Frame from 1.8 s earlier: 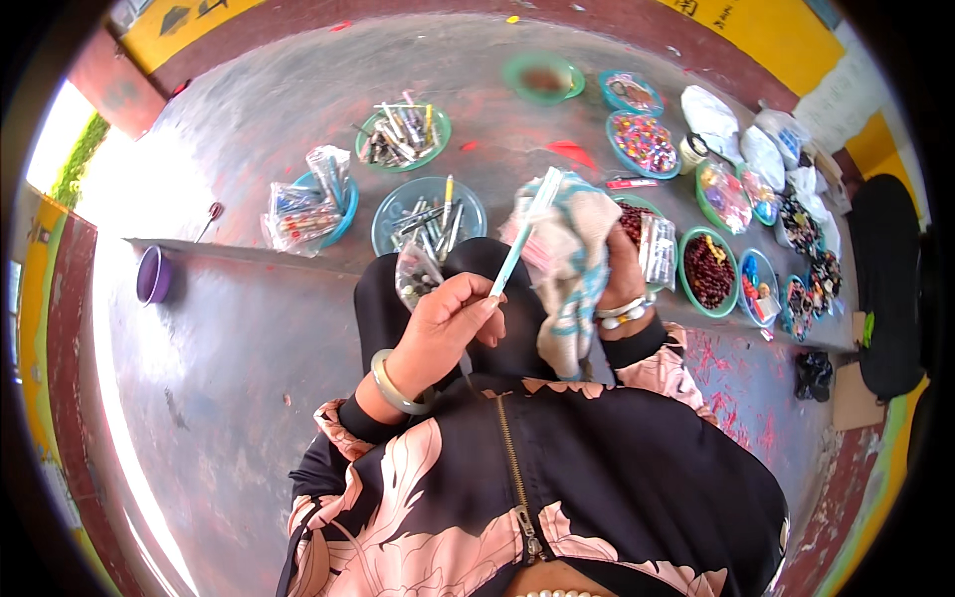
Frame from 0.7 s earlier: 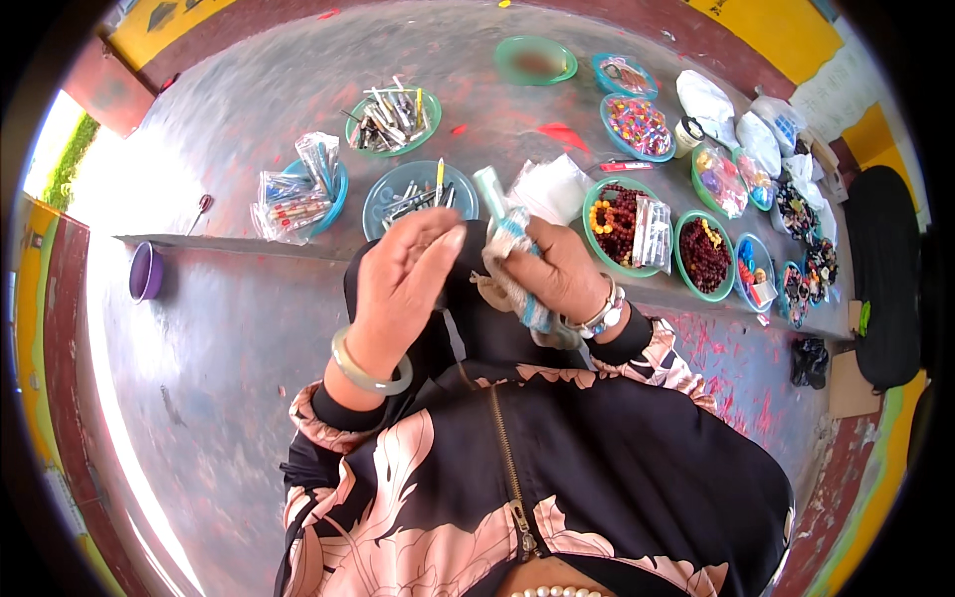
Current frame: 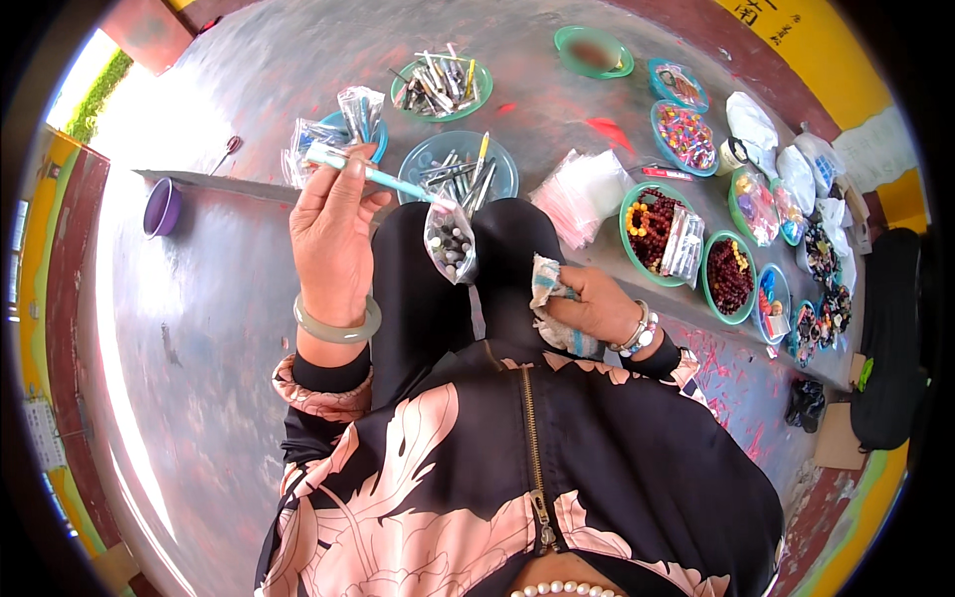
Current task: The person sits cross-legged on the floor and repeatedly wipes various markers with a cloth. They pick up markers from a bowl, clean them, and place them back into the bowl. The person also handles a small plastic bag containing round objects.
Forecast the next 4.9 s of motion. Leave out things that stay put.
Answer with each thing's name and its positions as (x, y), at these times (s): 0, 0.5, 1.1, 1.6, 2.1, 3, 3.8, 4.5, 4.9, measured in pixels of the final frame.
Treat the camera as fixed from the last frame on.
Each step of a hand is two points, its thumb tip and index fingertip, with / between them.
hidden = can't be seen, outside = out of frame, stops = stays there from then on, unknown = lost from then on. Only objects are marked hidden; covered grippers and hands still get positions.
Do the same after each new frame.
white and blue striped cloth: (552, 306) (544, 305) (547, 305) (541, 293) (526, 293) (503, 262) (539, 234) (569, 210) (567, 225)
light blue pen: (373, 176) (384, 213) (421, 215) (417, 226) (435, 227) hidden hidden hidden hidden
small clear plastic bag of pens: (451, 242) (451, 242) (451, 242) (451, 242) (452, 243) (452, 249) (462, 257) stops
left hand: (350, 171)/(361, 152) (388, 210)/(358, 177) (426, 219)/(422, 204) (411, 221)/(407, 211) (438, 235)/(434, 217) (436, 232)/(436, 231) (447, 239)/(446, 242) (448, 240)/(458, 236) (450, 241)/(458, 239)
right hand: (541, 303)/(538, 296) (531, 295)/(531, 291) (534, 293)/(535, 292) (538, 282)/(524, 262) (509, 275)/(499, 264) (468, 224)/(456, 214) (469, 237)/(460, 221) (488, 249)/(476, 232) (473, 251)/(470, 244)

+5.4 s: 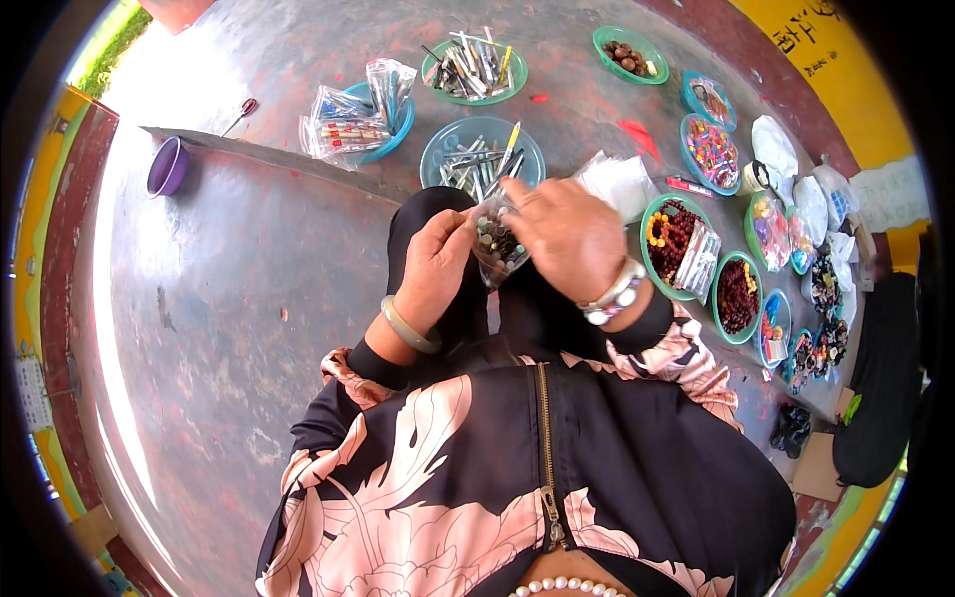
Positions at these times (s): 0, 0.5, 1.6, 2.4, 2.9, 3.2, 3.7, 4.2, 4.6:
white and blue striped cloth: (578, 232) (553, 231) (561, 226) (642, 182) (590, 259) (575, 252) (612, 256) (665, 258) (617, 267)
black pen: hidden hidden (460, 151) (533, 168) (627, 198) (635, 202) (595, 281) (579, 221) (587, 256)
left hand: (472, 225)/(483, 223) (434, 163)/(434, 174) (443, 169)/(444, 167) (487, 237)/(503, 220) (577, 247)/(581, 255) (571, 259)/(581, 259) (573, 301)/(570, 305) (554, 292)/(559, 297) (577, 315)/(569, 323)
right hand: (522, 218)/(520, 189) (561, 226)/(572, 199) (559, 241)/(583, 211) (703, 204)/(681, 193) (625, 251)/(595, 226) (608, 242)/(579, 221) (688, 207)/(651, 201) (685, 233)/(683, 220) (595, 321)/(581, 291)

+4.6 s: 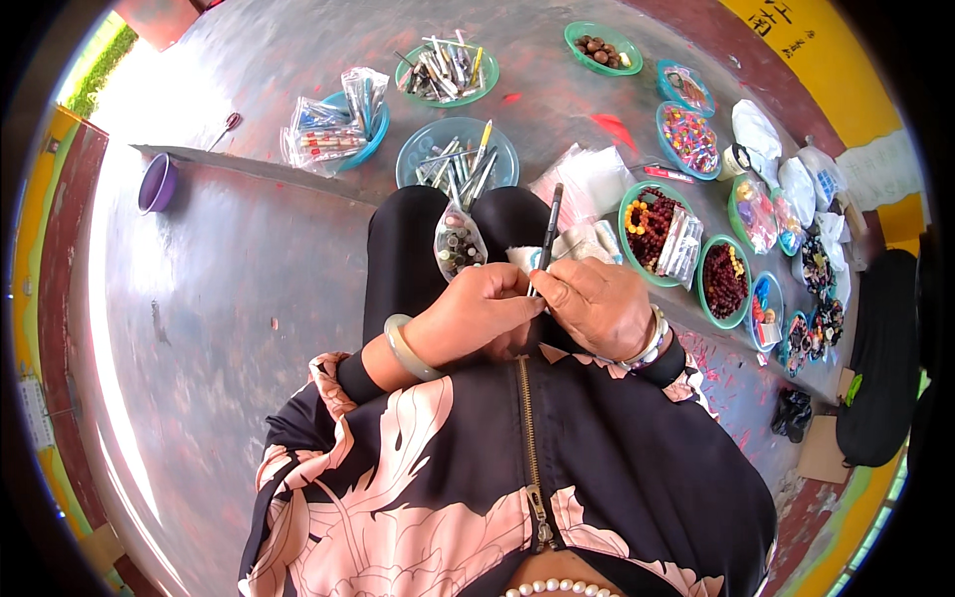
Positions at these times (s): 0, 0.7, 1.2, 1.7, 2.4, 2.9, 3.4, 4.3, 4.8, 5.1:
white and blue striped cloth: (579, 248) (567, 286) (530, 298) (509, 304) (512, 303) (509, 297) (512, 282) (503, 271) (502, 257) (509, 243)
black pen: (548, 239) (559, 242) (508, 271) (481, 257) (484, 250) hidden hidden hidden hidden hidden
small clear plastic bag of pens: (458, 243) (458, 243) (464, 254) (470, 253) (470, 250) (467, 241) (466, 212) (454, 203) stops
left hand: (541, 298)/(535, 307) (436, 267)/(424, 281) (456, 282)/(451, 288) (456, 280)/(456, 286) (450, 271)/(457, 284) (445, 263)/(455, 277) (441, 234)/(448, 252) (401, 175)/(404, 197) (468, 163)/(462, 168) (479, 170)/(472, 170)
right hand: (561, 304)/(542, 273) (610, 266)/(615, 243) (556, 290)/(546, 264) (498, 268)/(492, 250) (499, 256)/(496, 247) (491, 243)/(496, 236) (494, 208)/(508, 217) (509, 215)/(511, 225) (516, 208)/(513, 221) (516, 207)/(513, 219)

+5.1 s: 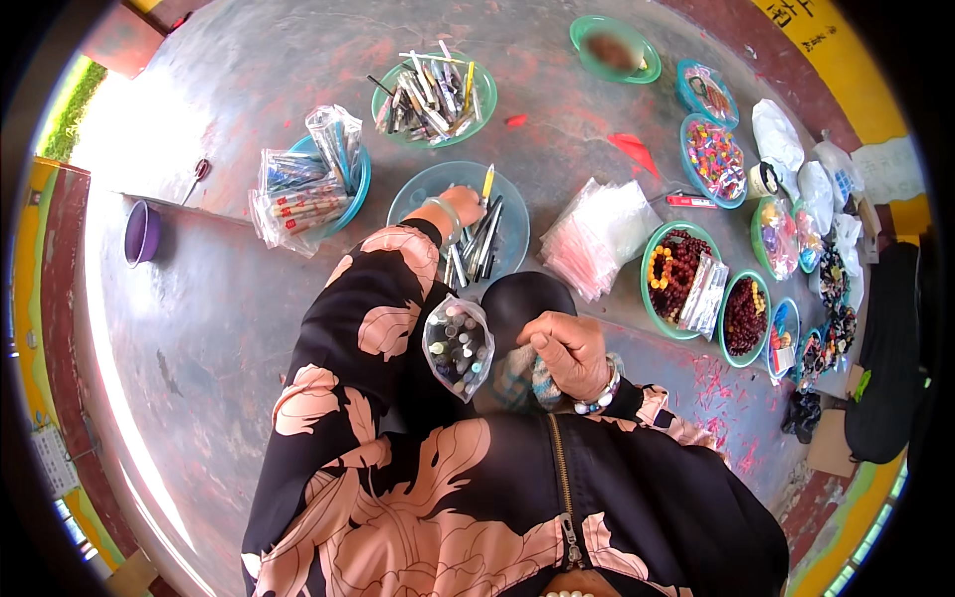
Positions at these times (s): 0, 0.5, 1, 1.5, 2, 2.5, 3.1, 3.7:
white and blue striped cloth: (525, 378) (523, 386) (598, 339) (578, 409) (572, 400) (558, 402) (567, 366) (583, 370)
yellow and white pen: (486, 188) (431, 142) (430, 295) (645, 374) (611, 344) (624, 355) (597, 386) (574, 411)
left hand: (482, 212)/(474, 210) (437, 156)/(447, 156) (447, 363)/(449, 347) (565, 413)/(574, 403) (556, 405)/(566, 397) (545, 393)/(554, 390) (550, 406)/(560, 402) (555, 425)/(557, 430)
right hand: (533, 336)/(529, 341) (541, 326)/(531, 332) (655, 309)/(618, 296) (603, 430)/(600, 331) (607, 391)/(584, 360) (580, 399)/(555, 364) (631, 319)/(604, 303) (665, 309)/(629, 300)

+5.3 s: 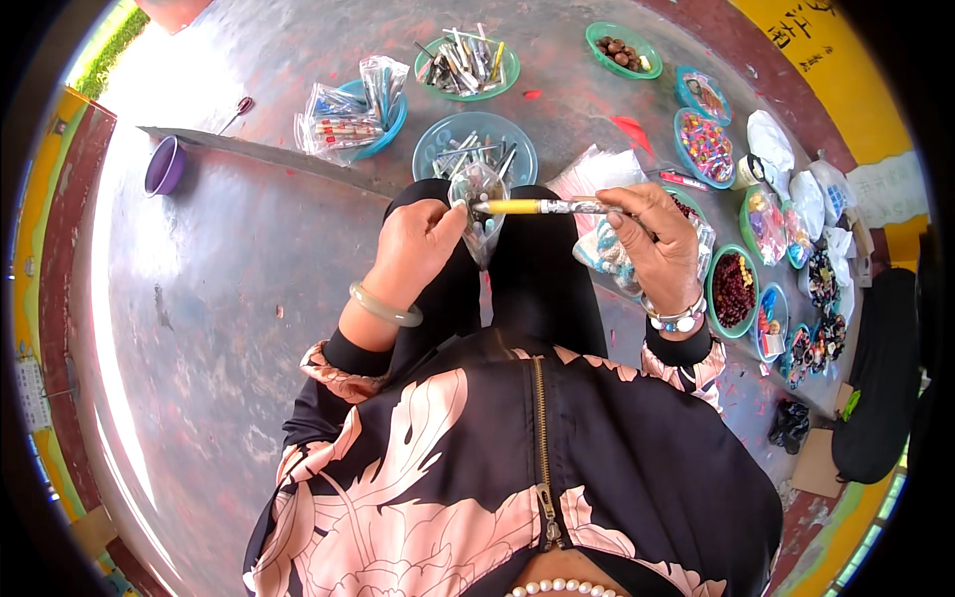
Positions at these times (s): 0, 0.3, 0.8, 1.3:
white and blue striped cloth: (606, 251) (589, 245) (582, 263) (562, 198)
yellow and white pen: (545, 206) (533, 213) (532, 244) (509, 249)
small clear plastic bag of pens: (480, 213) (489, 221) (500, 226) (496, 227)
left hand: (460, 210)/(448, 233) (465, 230)/(468, 249) (472, 239)/(474, 256) (470, 241)/(470, 261)
right hand: (611, 217)/(604, 193) (593, 221)/(591, 200) (579, 250)/(570, 233) (544, 256)/(536, 241)

